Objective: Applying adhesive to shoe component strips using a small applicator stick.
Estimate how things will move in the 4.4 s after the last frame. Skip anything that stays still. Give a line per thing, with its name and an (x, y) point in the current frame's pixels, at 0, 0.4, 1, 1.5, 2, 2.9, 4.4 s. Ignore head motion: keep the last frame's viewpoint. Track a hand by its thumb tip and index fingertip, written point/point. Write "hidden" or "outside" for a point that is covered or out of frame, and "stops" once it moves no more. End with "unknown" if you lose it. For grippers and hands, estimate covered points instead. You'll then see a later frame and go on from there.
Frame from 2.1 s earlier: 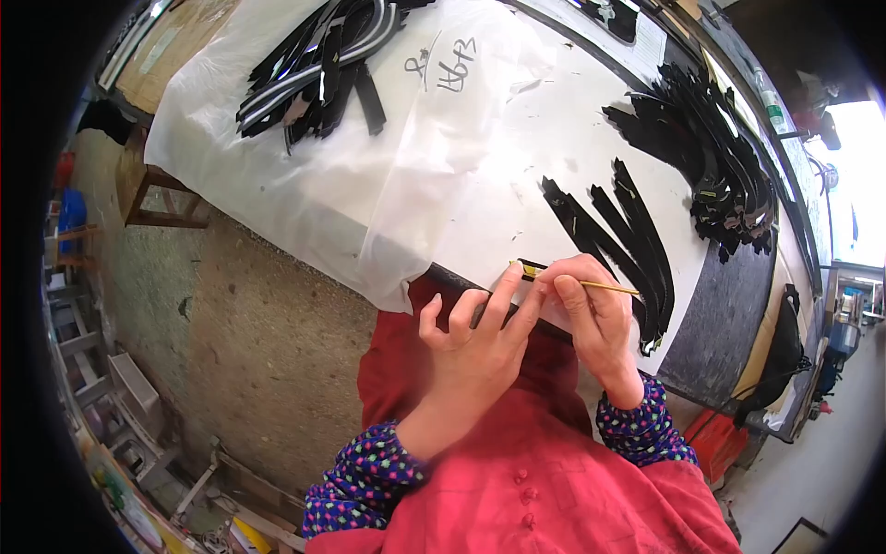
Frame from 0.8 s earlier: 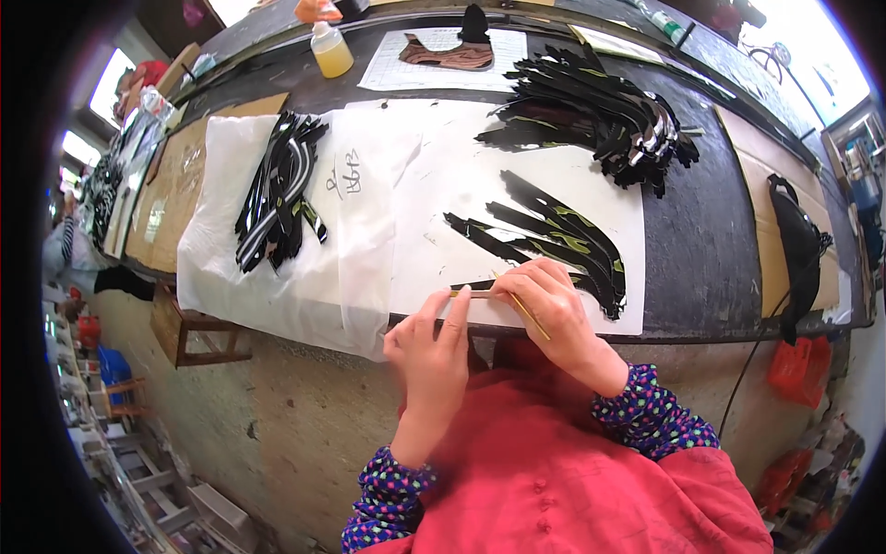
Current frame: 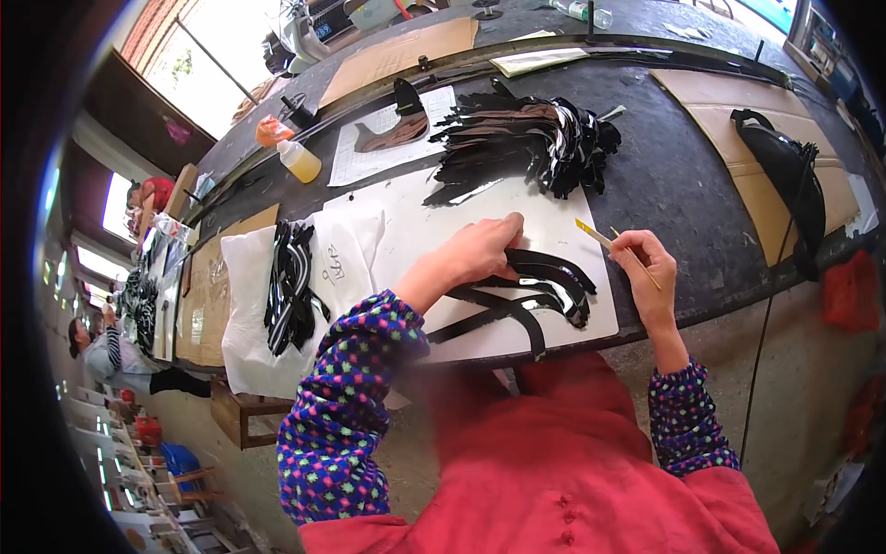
thin wooden applicator stick: (638, 260) (635, 258) (635, 261) (636, 269) (642, 276) (609, 258) (621, 244)
yellow-tipped template strip: (597, 235) (595, 234) (595, 235) (597, 245) (605, 252) (568, 245) (577, 228)
bunch of curved black strips: (523, 284) (512, 289) (513, 291) (525, 313) (508, 181) hidden hidden
bunch of curved black strips: hidden hidden hidden hidden hidden (289, 298) (497, 279)
left hand: (515, 277)/(513, 244) (491, 294)/(501, 258) (489, 312)/(473, 285) (492, 332)/(487, 313) (468, 194)/(484, 159) (285, 270)/(272, 275) (506, 293)/(516, 258)
right hand: (616, 247)/(617, 247) (614, 247)/(614, 244) (615, 247)/(616, 246) (616, 257)/(619, 257) (621, 265)/(627, 263) (585, 254)/(584, 252) (596, 240)/(597, 235)

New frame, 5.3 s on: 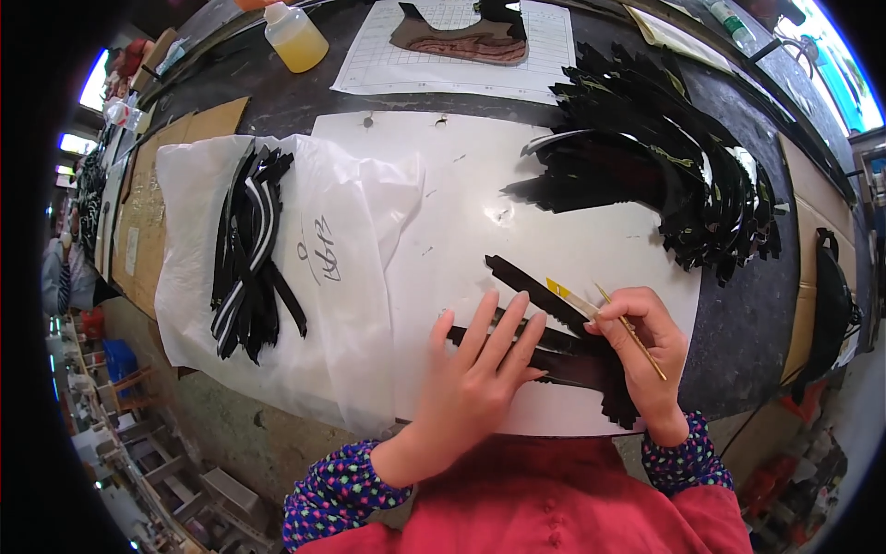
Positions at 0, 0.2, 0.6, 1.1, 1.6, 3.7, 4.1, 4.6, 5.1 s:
thin wooden applicator stick: (630, 331) (634, 333) (617, 344) (615, 329) (574, 318) (564, 328) (567, 323) (568, 268) (570, 262)
yellow-tipped template strip: (572, 299) (574, 300) (557, 308) (547, 290) (525, 281) (520, 282) (523, 279) (514, 267) (517, 266)
bunch of curved black strips: (570, 350) (569, 352) (543, 348) stops
left hand: (529, 366)/(539, 317) (508, 371)/(506, 331) (456, 384)/(442, 370) (493, 358)/(510, 320) (498, 335)/(507, 297) (495, 333)/(512, 281) (500, 334)/(522, 284) (504, 329)/(521, 277) (509, 326)/(520, 278)
right hand: (601, 319)/(601, 311) (604, 321)/(604, 314) (592, 326)/(592, 321) (585, 312)/(582, 305) (552, 299)/(552, 290) (550, 313)/(541, 294) (551, 308)/(543, 290) (528, 264)/(521, 267) (530, 256)/(527, 265)

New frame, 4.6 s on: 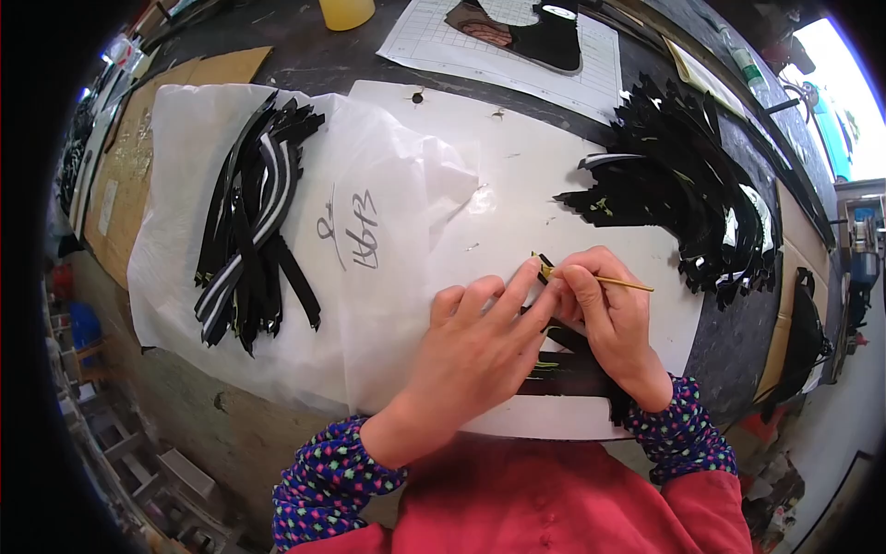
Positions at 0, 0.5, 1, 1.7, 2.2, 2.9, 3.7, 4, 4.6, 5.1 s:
thin wooden applicator stick: (604, 280) (604, 275) (588, 313) (598, 355) (585, 352) (586, 369) (596, 359) (604, 326) (595, 319) (581, 349)
yellow-tipped template strip: (548, 273) (550, 272) (548, 274) (548, 324) (539, 319) (541, 322) (547, 320) (539, 313) (542, 311) (535, 315)
left hand: (526, 332)/(552, 284) (532, 330)/(551, 284) (528, 328)/(549, 278) (514, 367)/(528, 328) (507, 366)/(528, 332) (509, 369)/(530, 332) (512, 362)/(538, 322) (512, 361)/(538, 321) (516, 361)/(540, 322) (511, 367)/(525, 327)
right hand: (567, 272)/(557, 274) (567, 265)/(559, 272) (566, 298)/(569, 282) (574, 337)/(581, 326) (563, 333)/(569, 321) (575, 352)/(574, 334) (579, 342)/(581, 328) (562, 318)/(554, 314) (555, 309)/(548, 310) (562, 330)/(564, 319)

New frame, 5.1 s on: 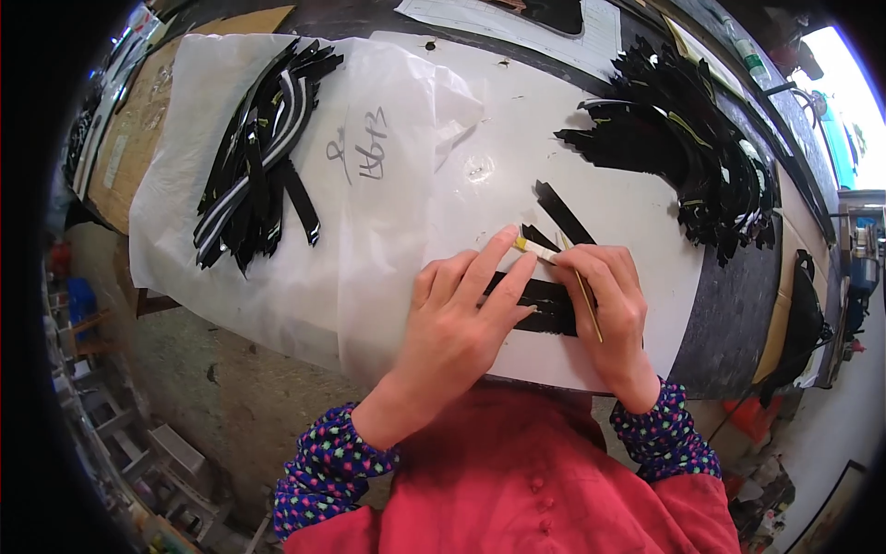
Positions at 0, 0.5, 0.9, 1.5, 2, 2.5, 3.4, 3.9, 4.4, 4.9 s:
thin wooden applicator stick: (583, 288) (592, 291) (581, 299) (557, 311) (551, 311) (558, 312) (553, 311) (562, 278) (545, 264) (570, 270)
yellow-tipped template strip: (537, 251) (531, 247) (523, 258) (501, 277) (499, 276) (503, 277) (504, 275) (494, 267) (494, 265) (507, 269)
left hand: (511, 307)/(527, 258) (480, 346)/(500, 313) (503, 324)/(500, 288) (497, 336)/(492, 298) (493, 334)/(489, 300) (489, 332)/(489, 278) (490, 327)/(500, 277) (492, 319)/(501, 274) stops
right hand: (564, 269)/(566, 254) (566, 273)/(568, 260) (556, 282)/(561, 269) (533, 293)/(533, 278) (531, 296)/(528, 278) (536, 298)/(536, 276) (534, 294)/(537, 278) (517, 273)/(516, 264) (503, 259)/(501, 260) (521, 264)/(521, 257)

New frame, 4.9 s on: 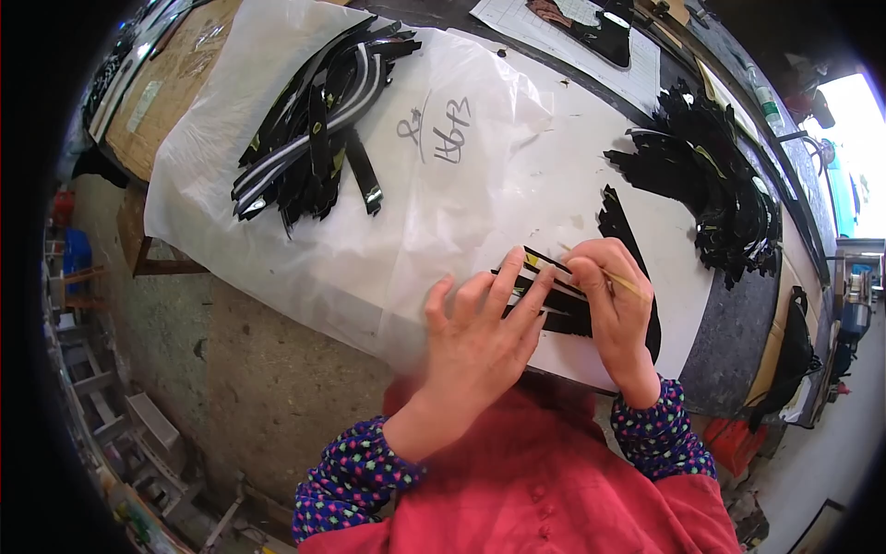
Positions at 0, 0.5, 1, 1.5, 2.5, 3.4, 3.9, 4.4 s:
thin wooden applicator stick: (606, 273) (587, 291) (562, 311) (591, 315) (581, 319) (580, 327) (582, 325) (615, 324)
yellow-tipped template strip: (547, 267) (544, 257) (519, 288) (535, 281) (525, 290) (525, 291) (527, 289) (539, 295)
left hand: (527, 315)/(543, 273) (496, 335)/(516, 296) (488, 345)/(512, 307) (490, 346)/(512, 307) (494, 347)/(508, 306) (489, 344)/(519, 298) stops
right hand: (563, 264)/(564, 257) (571, 274)/(572, 260) (552, 300)/(548, 282) (563, 295)/(564, 278) (560, 306)/(561, 290) (563, 312)/(564, 296) (566, 308)/(565, 297) (580, 301)/(580, 276)

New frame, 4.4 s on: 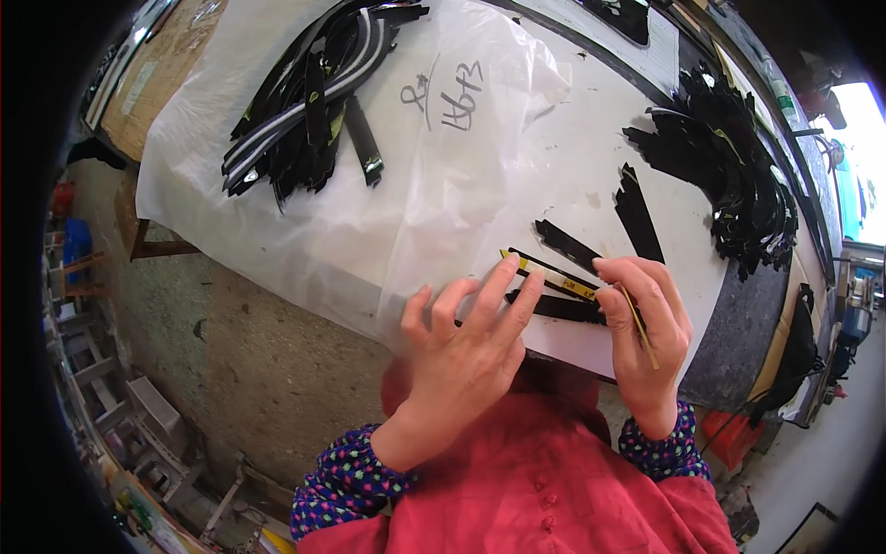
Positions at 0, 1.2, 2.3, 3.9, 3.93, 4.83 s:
thin wooden applicator stick: (634, 313) (580, 297) (585, 323) (620, 333) (624, 340) (584, 306)
yellow-tipped template strip: (552, 277) (531, 265) (534, 299) (551, 299) (552, 301) (533, 294)
left hand: (496, 326)/(536, 277) (498, 318)/(535, 274) (483, 349)/(512, 317) (493, 344)/(531, 306) stops
right hand: (597, 286)/(599, 260) (559, 278)/(560, 265) (559, 308)/(566, 293) (589, 316)/(592, 299) (593, 316)/(597, 298) (545, 298)/(539, 295)

